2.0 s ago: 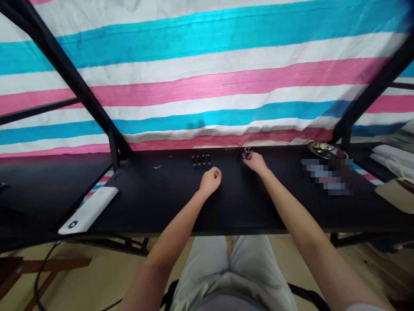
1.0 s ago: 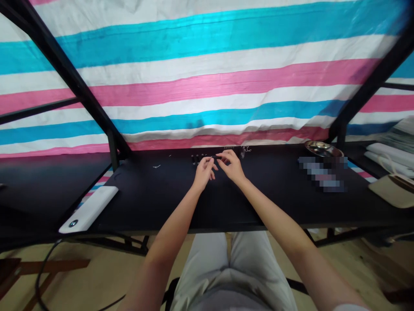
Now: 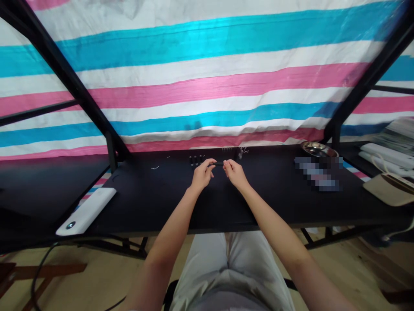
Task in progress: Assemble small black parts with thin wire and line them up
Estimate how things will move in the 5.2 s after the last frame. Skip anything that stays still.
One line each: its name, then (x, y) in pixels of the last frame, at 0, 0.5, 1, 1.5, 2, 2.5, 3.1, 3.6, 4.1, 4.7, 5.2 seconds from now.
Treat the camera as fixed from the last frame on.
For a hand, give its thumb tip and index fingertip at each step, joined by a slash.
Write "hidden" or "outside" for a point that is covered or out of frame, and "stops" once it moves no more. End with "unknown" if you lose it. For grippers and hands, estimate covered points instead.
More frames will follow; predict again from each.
small black cylindrical part: (219, 163) (218, 164) (217, 165) (218, 166) (219, 166) (220, 164) (215, 164) (219, 166) (226, 166) (236, 158) (235, 157)
left hand: (213, 166)/(216, 163) (212, 165)/(215, 164) (211, 164)/(214, 169) (211, 163)/(214, 170) (212, 164)/(214, 171) (214, 166)/(215, 163) (209, 163)/(210, 165) (219, 168)/(218, 168) (217, 170)/(219, 169) (219, 173)/(222, 172) (219, 174)/(222, 172)
right hand: (225, 162)/(224, 169) (224, 162)/(224, 170) (223, 164)/(223, 170) (223, 165)/(223, 169) (224, 167)/(223, 165) (226, 164)/(225, 164) (222, 168)/(220, 166) (222, 170)/(220, 168) (226, 166)/(227, 166) (236, 160)/(237, 159) (242, 161)/(241, 160)

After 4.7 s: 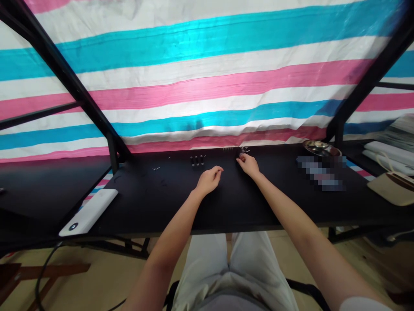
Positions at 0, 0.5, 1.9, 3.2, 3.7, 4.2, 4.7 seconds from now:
small black cylindrical part: (202, 160) (202, 160) (202, 160) (210, 168) (218, 168) (218, 167) (221, 169)
left hand: (220, 174)/(223, 172) (220, 174)/(223, 172) (206, 165)/(203, 155) (207, 168)/(210, 166) (216, 167)/(217, 166) (215, 168)/(217, 166) (219, 170)/(219, 169)
right hand: (238, 160)/(239, 159) (243, 161)/(242, 160) (248, 162)/(248, 160) (241, 161)/(241, 160) (225, 172)/(221, 169) (225, 172)/(224, 171) (227, 170)/(225, 169)

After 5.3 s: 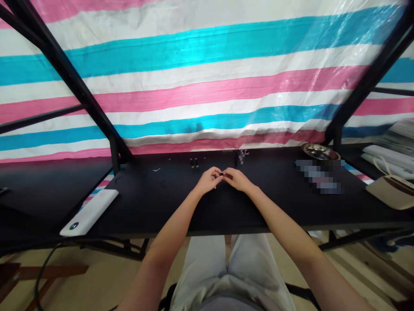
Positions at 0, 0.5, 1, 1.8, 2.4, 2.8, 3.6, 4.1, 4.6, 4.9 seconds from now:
small black cylindrical part: (222, 175) (234, 166) (237, 163) (236, 163) (236, 163) (236, 163) (236, 163) (236, 163) hidden hidden
small black cylindrical part: (197, 163) (197, 163) (197, 163) (197, 163) (197, 163) (197, 163) (197, 163) (198, 163) (216, 164) (218, 166)
left hand: (223, 178)/(221, 175) (220, 175)/(220, 174) (219, 177)/(221, 175) (219, 177)/(221, 176) (219, 177)/(221, 176) (219, 177)/(221, 176) (200, 168)/(194, 156) (199, 165)/(201, 162) (213, 165)/(212, 163) (213, 166)/(213, 164)
right hand: (224, 178)/(222, 178) (234, 167)/(235, 170) (237, 166)/(239, 167) (237, 167)/(238, 167) (242, 166)/(242, 166) (242, 167)/(242, 166) (248, 162)/(247, 160) (248, 160)/(246, 158) (229, 169)/(225, 167) (226, 170)/(223, 170)

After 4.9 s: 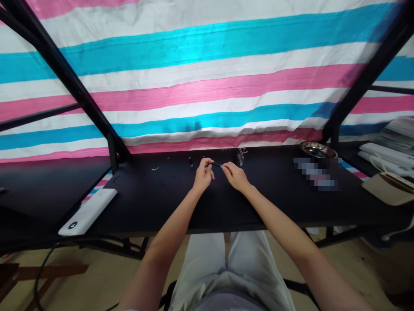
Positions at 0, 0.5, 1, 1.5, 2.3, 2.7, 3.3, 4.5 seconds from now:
left hand: (212, 165)/(212, 163) (214, 168)/(214, 164) (213, 168)/(215, 165) (212, 166)/(215, 169) (213, 164)/(216, 172) (213, 163)/(215, 171) (217, 166)/(217, 170) (210, 162)/(210, 168)
right hand: (224, 169)/(222, 169) (227, 167)/(225, 167) (227, 167)/(225, 169) (226, 168)/(224, 170) (228, 167)/(224, 168) (227, 168)/(224, 167) (228, 167)/(228, 169) (233, 164)/(232, 163)

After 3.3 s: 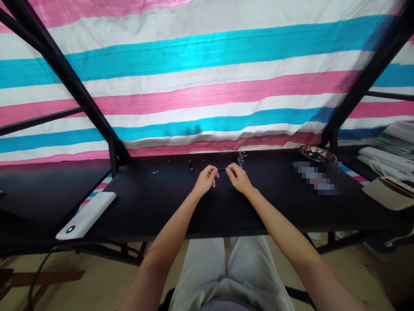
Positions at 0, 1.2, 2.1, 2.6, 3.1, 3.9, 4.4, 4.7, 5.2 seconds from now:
small black cylindrical part: (221, 170) (215, 165) (221, 174) (222, 175) (223, 176) (236, 170) stops
left hand: (217, 169)/(217, 173) (210, 165)/(210, 171) (221, 174)/(219, 172) (222, 177)/(221, 175) (223, 179)/(223, 177) (220, 177)/(222, 176) stops
right hand: (228, 171)/(227, 173) (233, 168)/(231, 167) (222, 178)/(221, 179) (221, 180)/(222, 181) (222, 179)/(222, 180) (237, 172)/(239, 172) (236, 172)/(238, 173) (235, 172)/(237, 173) (239, 174)/(239, 174)

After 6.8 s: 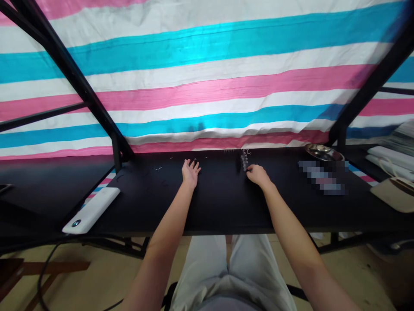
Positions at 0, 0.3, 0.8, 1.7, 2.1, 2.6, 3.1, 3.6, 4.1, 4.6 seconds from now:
small black cylindrical part: (193, 163) (194, 164) (215, 169) (222, 169) (222, 169) (224, 169) (223, 171) (224, 170) (223, 172) (218, 169)
left hand: (187, 160)/(190, 157) (196, 162)/(191, 160) (214, 165)/(213, 164) (221, 172)/(219, 168) (221, 170)/(219, 169) (221, 171)/(221, 169) (219, 167)/(218, 175) (219, 166)/(217, 176) (219, 167)/(217, 175) (214, 163)/(214, 171)
right hand: (249, 173)/(247, 170) (253, 166)/(251, 164) (228, 172)/(225, 168) (228, 171)/(228, 171) (228, 171)/(228, 174) (230, 170)/(229, 173) (230, 173)/(227, 174) stops

